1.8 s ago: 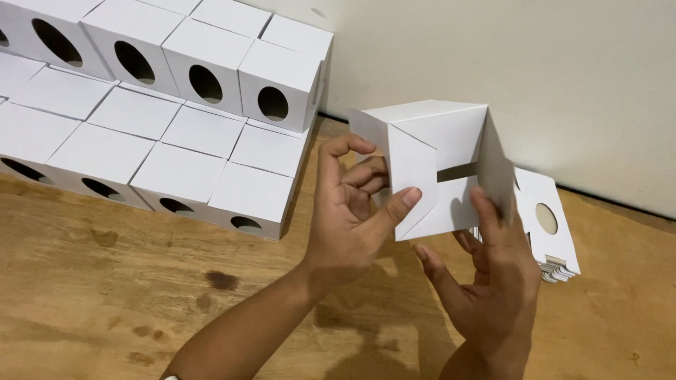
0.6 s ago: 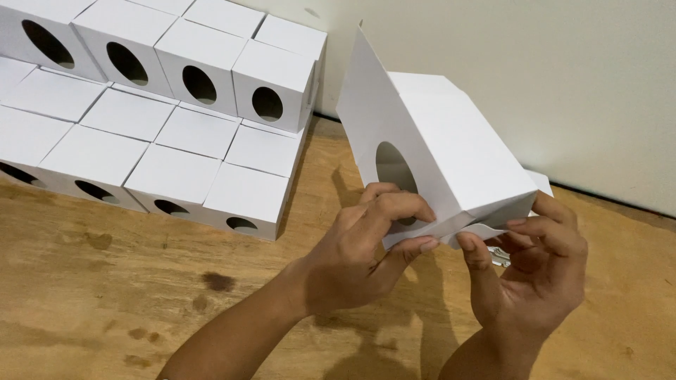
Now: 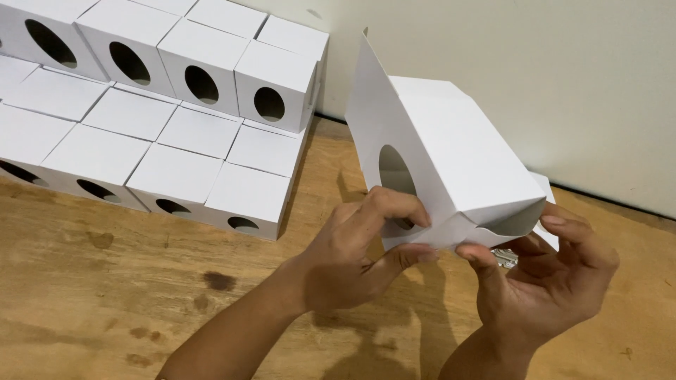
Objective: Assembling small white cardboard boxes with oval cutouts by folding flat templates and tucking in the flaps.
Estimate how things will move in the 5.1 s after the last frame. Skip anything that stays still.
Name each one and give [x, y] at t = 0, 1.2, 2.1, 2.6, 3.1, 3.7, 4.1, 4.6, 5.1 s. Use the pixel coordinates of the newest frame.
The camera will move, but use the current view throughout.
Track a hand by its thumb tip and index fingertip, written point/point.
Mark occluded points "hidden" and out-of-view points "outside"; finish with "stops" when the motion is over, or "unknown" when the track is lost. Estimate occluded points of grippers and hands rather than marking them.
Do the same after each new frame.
white cardboard box with oval cutout: [446, 169] [484, 156] [417, 251] [390, 261] [391, 265] [381, 269] stops
left hand: [430, 253]/[421, 218] [437, 248]/[416, 215] [397, 281]/[410, 256] [362, 292]/[378, 285] [351, 294]/[352, 276] [378, 329]/[380, 305] [378, 318]/[368, 307] [379, 323]/[367, 317] [378, 326]/[377, 309]
right hand: [469, 255]/[555, 229] [505, 253]/[512, 215] [410, 278]/[413, 264] [408, 295]/[413, 274] [404, 311]/[426, 277] [393, 307]/[387, 290] [413, 303]/[392, 300] [411, 305]/[396, 305] [415, 308]/[395, 306]

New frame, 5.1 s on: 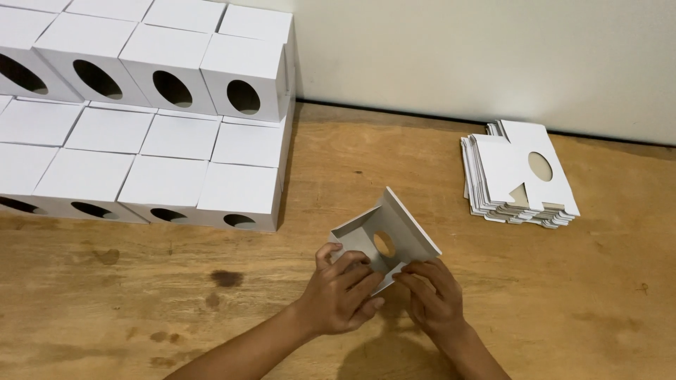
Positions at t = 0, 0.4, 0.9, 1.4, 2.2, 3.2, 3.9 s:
white cardboard box with oval cutout: [378, 245] [375, 242] [382, 242] [389, 240] [392, 241] [388, 254] [387, 244]
left hand: [382, 296]/[380, 280] [380, 285]/[377, 281] [367, 289]/[364, 274] [347, 256]/[354, 254] [364, 274]/[359, 248] [379, 302]/[373, 268] [372, 286]/[369, 263]
right hand: [418, 273]/[398, 275] [406, 279]/[396, 272] [384, 298]/[401, 262] [406, 269]/[409, 252] [404, 277]/[403, 265] [383, 293]/[395, 294] [409, 275]/[411, 279]

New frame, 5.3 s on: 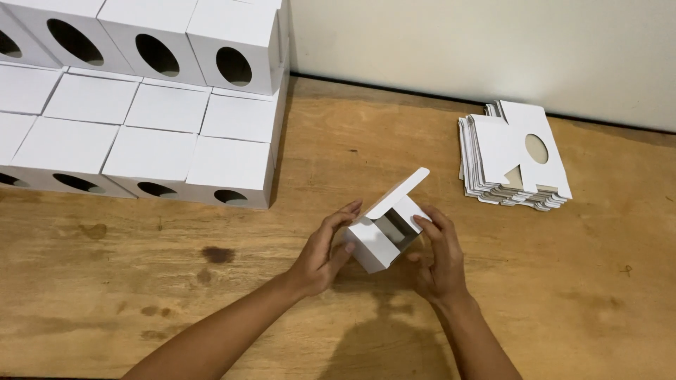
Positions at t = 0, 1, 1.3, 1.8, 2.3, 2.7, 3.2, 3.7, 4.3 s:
white cardboard box with oval cutout: [384, 230] [385, 241] [380, 242] [379, 237] [379, 236] [376, 237] [370, 224] stops
left hand: [353, 241]/[356, 218] [352, 253]/[353, 230] [368, 286]/[369, 242] [363, 266]/[373, 249] [363, 265]/[372, 252] [349, 259]/[346, 223] [358, 256]/[358, 241] [364, 260]/[366, 254] [361, 260]/[364, 257]
right hand: [408, 258]/[414, 216] [425, 301]/[416, 235] [394, 270]/[396, 247] [390, 266]/[390, 248] [391, 262]/[389, 248] [388, 268]/[393, 246] [375, 282]/[388, 250] [394, 253]/[386, 246] [391, 251]/[386, 240]

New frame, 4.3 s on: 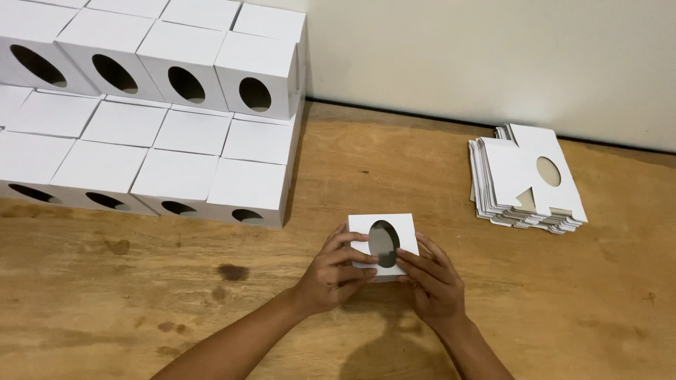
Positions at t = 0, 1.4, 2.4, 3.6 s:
white cardboard box with oval cutout: [382, 247] [397, 267] [396, 268] [386, 251]
left hand: [373, 280]/[377, 277] [376, 306]/[376, 235] [376, 304]/[382, 250] [370, 270]/[367, 239]
right hand: [403, 271]/[398, 260] [417, 295]/[417, 272] [397, 303]/[397, 293] [409, 284]/[411, 262]

